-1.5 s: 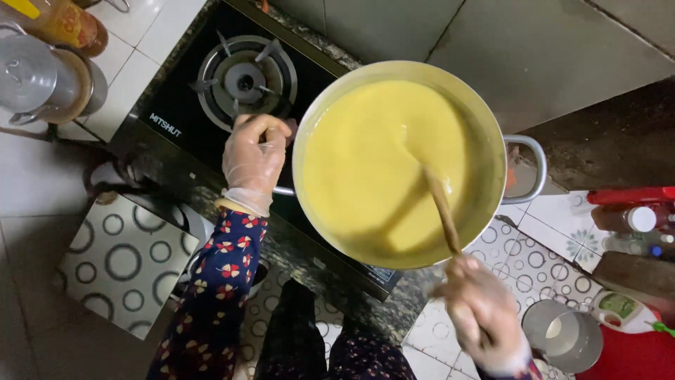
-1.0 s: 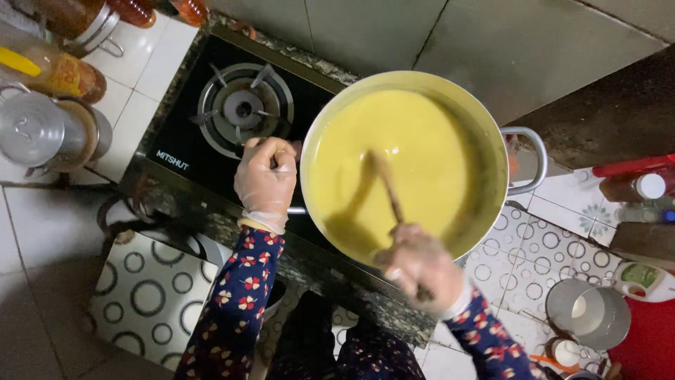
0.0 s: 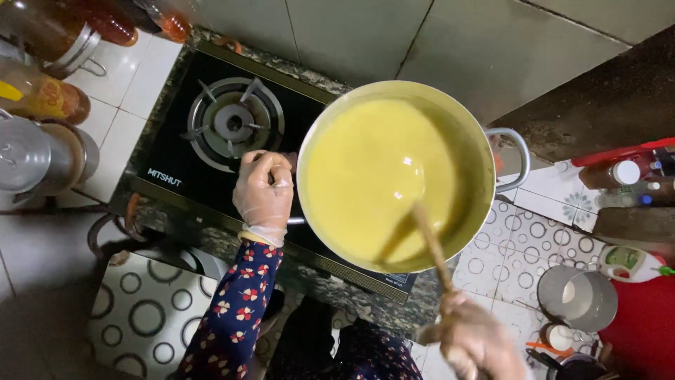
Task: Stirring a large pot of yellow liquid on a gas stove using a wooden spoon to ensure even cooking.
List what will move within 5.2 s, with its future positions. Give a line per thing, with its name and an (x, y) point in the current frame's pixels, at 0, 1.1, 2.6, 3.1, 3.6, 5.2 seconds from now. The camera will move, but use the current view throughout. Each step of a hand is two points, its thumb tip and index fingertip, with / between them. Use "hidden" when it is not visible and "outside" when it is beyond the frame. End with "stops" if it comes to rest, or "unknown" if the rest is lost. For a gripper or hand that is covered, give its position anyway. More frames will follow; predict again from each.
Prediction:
long wooden spoon: (436, 253) (425, 253) (463, 238) (413, 202) (418, 265) (421, 228)
left hand: (275, 172)/(286, 172) (284, 166)/(292, 169) (283, 167)/(291, 172) (284, 168)/(292, 173) (283, 167)/(293, 172) (279, 190)/(267, 162)
right hand: (448, 343)/(436, 343) (437, 342)/(426, 347) (496, 329)/(476, 334) (424, 267)/(406, 267) (441, 367)/(433, 364) (432, 297)/(412, 298)

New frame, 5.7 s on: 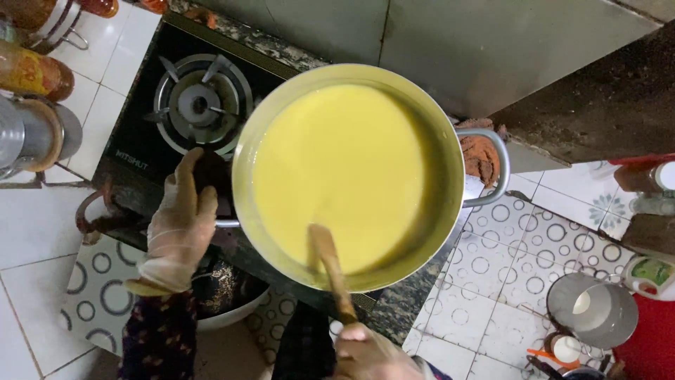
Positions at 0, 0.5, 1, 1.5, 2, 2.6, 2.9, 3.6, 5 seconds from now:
long wooden spoon: (335, 278) (364, 281) (358, 268) (356, 252) (320, 261) (332, 285) (328, 251) (347, 235) (355, 256)
right hand: outside (385, 340)/(381, 338) outside/(325, 377) (337, 330)/(321, 332) (320, 363)/(320, 341) (345, 349)/(348, 333) (343, 316)/(338, 289) (374, 291)/(361, 266) (376, 315)/(365, 296)

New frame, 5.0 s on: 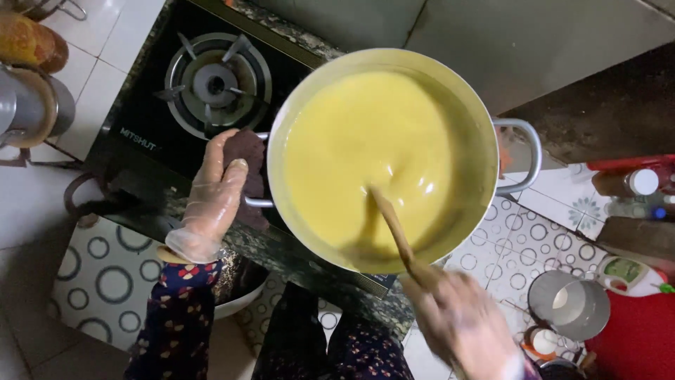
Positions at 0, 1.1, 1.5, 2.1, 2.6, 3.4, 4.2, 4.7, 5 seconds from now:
long wooden spoon: (399, 237) (430, 237) (423, 246) (400, 206) (415, 202) (424, 214) (376, 219) (350, 247) (376, 162)
right hand: (420, 295)/(411, 276) (435, 298)/(436, 269) (436, 293)/(422, 265) (425, 268)/(413, 250) (432, 281)/(422, 253) (439, 284)/(427, 258) (408, 278)/(394, 263) (387, 328)/(374, 313) (413, 254)/(399, 231)

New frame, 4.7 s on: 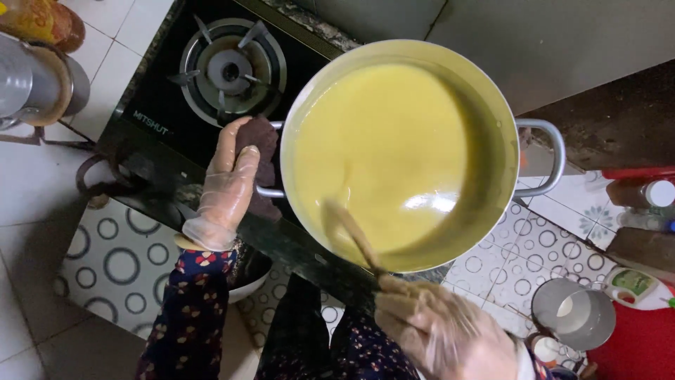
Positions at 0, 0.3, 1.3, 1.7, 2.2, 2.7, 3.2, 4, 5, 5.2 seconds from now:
long wooden spoon: (361, 243) (394, 157) (364, 284) (494, 294) (503, 262) (496, 250) (429, 209) (475, 236) (417, 202) (462, 213)
right hand: (395, 327)/(382, 311) (427, 254)/(413, 230) outside outside outside (560, 362)/(539, 324) (464, 272)/(463, 261) (486, 315)/(480, 286) (458, 270)/(448, 245) (488, 289)/(478, 263)

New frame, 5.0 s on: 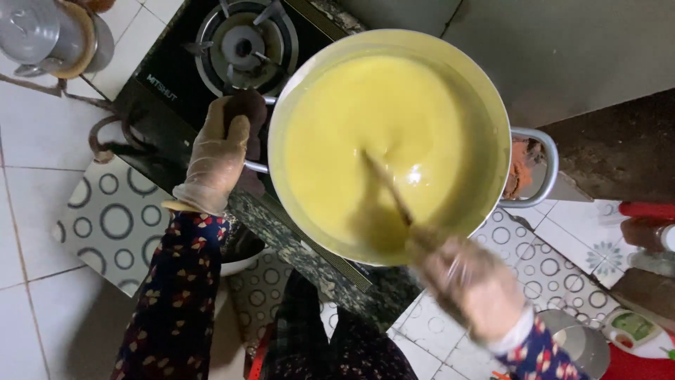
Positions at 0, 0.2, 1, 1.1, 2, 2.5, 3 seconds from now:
long wooden spoon: (395, 198) (437, 215) (431, 221) (405, 228) (401, 202) (434, 203) (433, 221)
right hand: (425, 273)/(417, 245) (449, 295)/(445, 267) (425, 292)/(421, 267) (417, 313)/(414, 285) (417, 264)/(414, 239) (437, 264)/(434, 244) (441, 300)/(439, 265)

